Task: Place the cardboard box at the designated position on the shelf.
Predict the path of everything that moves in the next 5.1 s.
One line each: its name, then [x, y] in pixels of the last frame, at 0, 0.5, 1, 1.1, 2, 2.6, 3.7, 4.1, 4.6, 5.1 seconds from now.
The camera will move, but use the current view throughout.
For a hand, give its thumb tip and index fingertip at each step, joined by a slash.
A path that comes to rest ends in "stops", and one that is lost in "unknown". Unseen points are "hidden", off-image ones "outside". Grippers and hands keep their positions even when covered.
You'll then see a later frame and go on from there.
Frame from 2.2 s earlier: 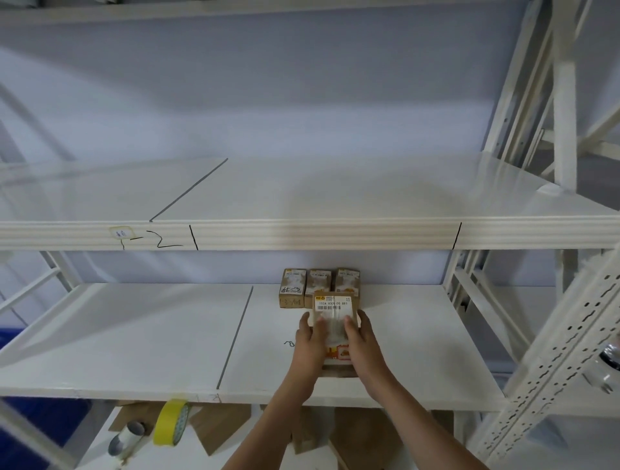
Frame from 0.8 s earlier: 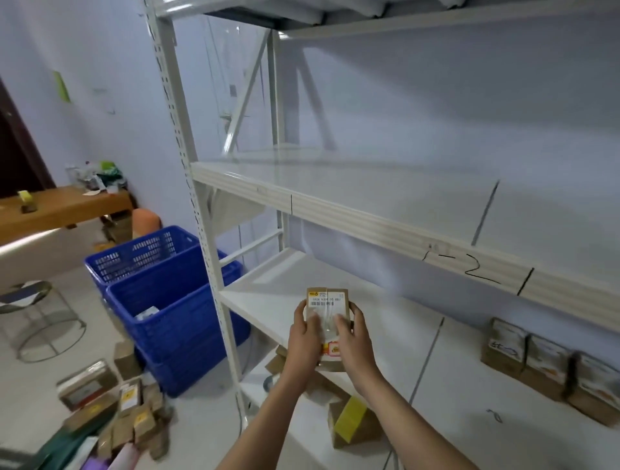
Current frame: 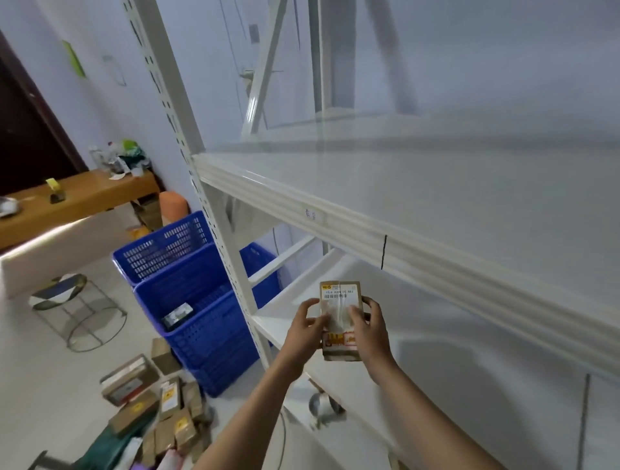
small cardboard box with label: [341, 320] [324, 303] [321, 300] [319, 301] [328, 280] [333, 252] stops
left hand: [327, 313]/[322, 300] [309, 292]/[311, 284] [308, 298]/[315, 282] [305, 299]/[314, 283] [311, 295]/[319, 278] [317, 269]/[325, 249] [328, 272]/[335, 250] [374, 319]/[389, 292] outside outside
right hand: [351, 306]/[355, 298] [333, 292]/[342, 294] [293, 312]/[336, 289] [298, 315]/[333, 294] [314, 298]/[335, 280] [323, 269]/[340, 251] [343, 268]/[360, 254] [402, 317]/[427, 309] outside outside

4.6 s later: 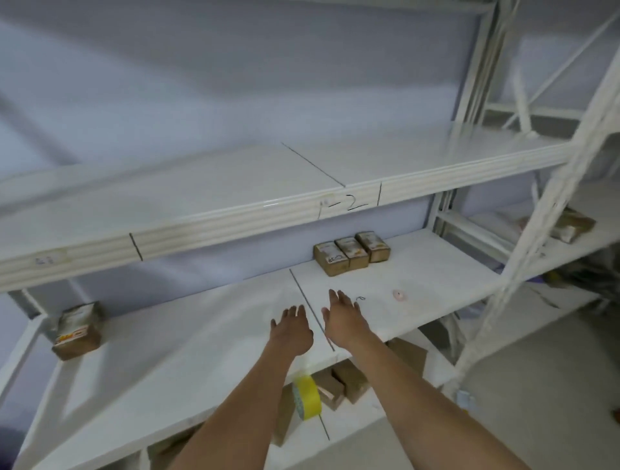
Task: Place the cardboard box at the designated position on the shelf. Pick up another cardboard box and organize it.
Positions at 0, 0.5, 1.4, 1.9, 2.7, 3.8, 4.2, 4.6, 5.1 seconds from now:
small taped cardboard box: [330, 258] [330, 258] [330, 258] [329, 257] [347, 287] [368, 283] [373, 283] [371, 284] [374, 279]
left hand: [307, 327]/[299, 301] [356, 297]/[344, 276] [338, 269]/[323, 260] [310, 280]/[295, 275] [327, 283]/[315, 278] [367, 269]/[359, 281] [378, 271]/[366, 280] [376, 273]/[364, 278] [362, 249]/[358, 265]
right hand: [326, 306]/[333, 288] [378, 280]/[382, 266] [343, 265]/[340, 254] [321, 262]/[324, 248] [341, 290]/[344, 269] [382, 262]/[376, 270] [377, 263]/[374, 276] [380, 265]/[376, 276] [375, 247]/[372, 250]

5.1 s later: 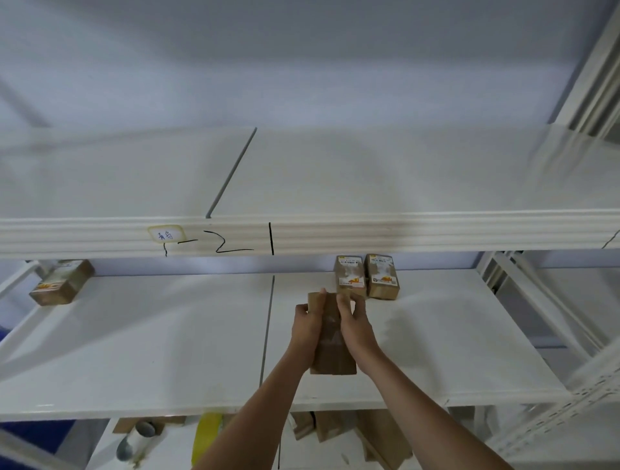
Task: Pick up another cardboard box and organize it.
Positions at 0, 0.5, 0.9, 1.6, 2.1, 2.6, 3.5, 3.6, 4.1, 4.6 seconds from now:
small taped cardboard box: [331, 333] [329, 335] [337, 323] [330, 320] [331, 348] [331, 354] stops
small pink box cutter: [381, 356] [381, 356] [381, 356] [381, 356] [381, 356] [381, 356] [374, 346] [372, 339] [356, 322] [294, 350]
left hand: [321, 291]/[319, 307] [314, 292]/[316, 311] [336, 312]/[336, 323] [330, 320]/[330, 316] [317, 336]/[317, 334] [318, 356]/[322, 348] [303, 358]/[300, 343] [302, 353]/[299, 339] [293, 333]/[295, 320] [220, 364]/[222, 357]
right hand: [337, 293]/[341, 293] [340, 293]/[336, 298] [364, 284]/[357, 292] [341, 313]/[343, 311] [344, 344]/[341, 345] [346, 355]/[341, 353] [372, 345]/[377, 344] [369, 342]/[372, 345] [356, 312]/[352, 313] [294, 337]/[290, 344]

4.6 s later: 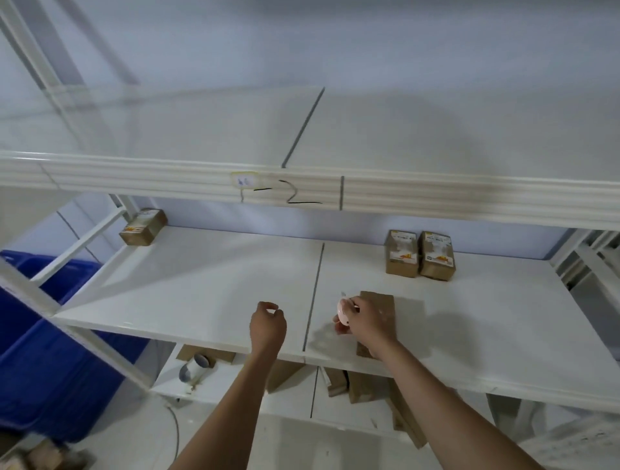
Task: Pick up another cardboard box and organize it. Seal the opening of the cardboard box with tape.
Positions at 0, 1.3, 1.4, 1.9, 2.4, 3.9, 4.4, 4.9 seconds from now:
small pink box cutter: [344, 311] [276, 339] [274, 339] [272, 340] [263, 342] [266, 345] [264, 347] [257, 351]
yellow tape roll: hidden [253, 386] [252, 386] [248, 394] [244, 396] [246, 403] [242, 417] [238, 420]
left hand: [274, 313]/[276, 307] [256, 360]/[255, 365] [256, 359]/[257, 364] [257, 363]/[255, 375] [253, 369]/[254, 371] [256, 378]/[252, 383] [254, 389]/[255, 392] [250, 405]/[250, 399]
right hand: [345, 300]/[339, 305] [276, 341]/[273, 346] [275, 342]/[272, 348] [272, 343]/[271, 351] [264, 344]/[262, 349] [266, 347]/[264, 355] [264, 349]/[263, 357] [257, 353]/[260, 363]

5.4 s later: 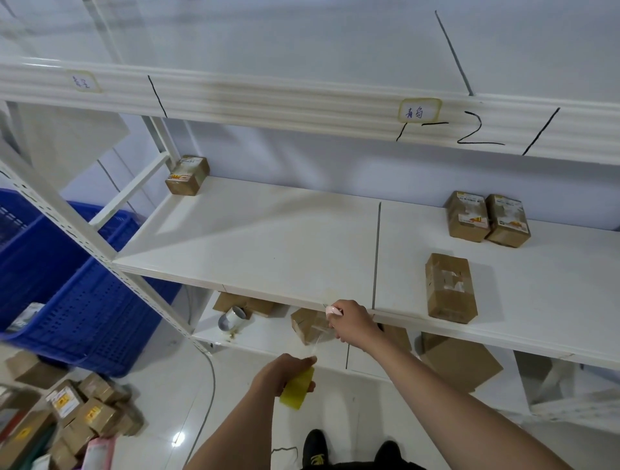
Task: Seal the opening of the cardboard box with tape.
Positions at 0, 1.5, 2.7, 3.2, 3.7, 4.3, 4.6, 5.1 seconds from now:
small pink box cutter: [333, 311] [311, 352] [360, 329] [430, 285] [497, 300] stops
yellow tape roll: [296, 387] [299, 388] [309, 352] [377, 285] [471, 252] [495, 257] [475, 259] [384, 262]
left hand: [318, 359]/[308, 370] [308, 357]/[313, 365] [322, 326]/[322, 329] [384, 260]/[386, 266] [464, 230]/[467, 235] [480, 234]/[479, 239] [455, 234]/[463, 239] [371, 239]/[378, 243]
right hand: [331, 312]/[333, 322] [318, 348]/[323, 357] [355, 329]/[360, 339] [424, 280]/[429, 295] [494, 293]/[497, 300] [502, 261]/[508, 266] [463, 224]/[460, 234] [381, 234]/[379, 241]

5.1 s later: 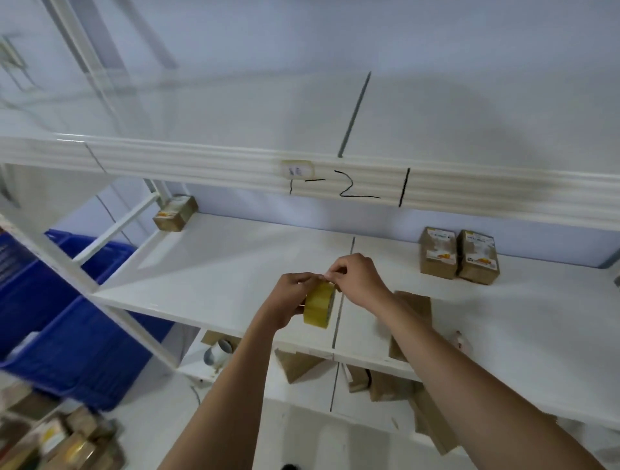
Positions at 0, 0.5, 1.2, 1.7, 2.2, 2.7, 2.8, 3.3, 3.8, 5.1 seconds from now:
yellow tape roll: [319, 302] [227, 324] [222, 358] [222, 350] [225, 358] [232, 355] [233, 353] stops
left hand: [320, 278]/[328, 282] [236, 300]/[237, 305] [237, 332]/[231, 340] [233, 341]/[231, 341] [240, 342]/[230, 345] [244, 341]/[237, 349] [244, 343]/[239, 350] [246, 324]/[229, 334] [277, 358]/[279, 353] [279, 367]/[285, 363]
right hand: [328, 273]/[327, 279] [247, 296]/[244, 301] [249, 329]/[243, 333] [252, 324]/[245, 330] [252, 323]/[257, 322] [256, 322]/[259, 315] [257, 322]/[261, 312] [290, 311]/[291, 320] [292, 360]/[295, 358] [282, 358]/[283, 352]

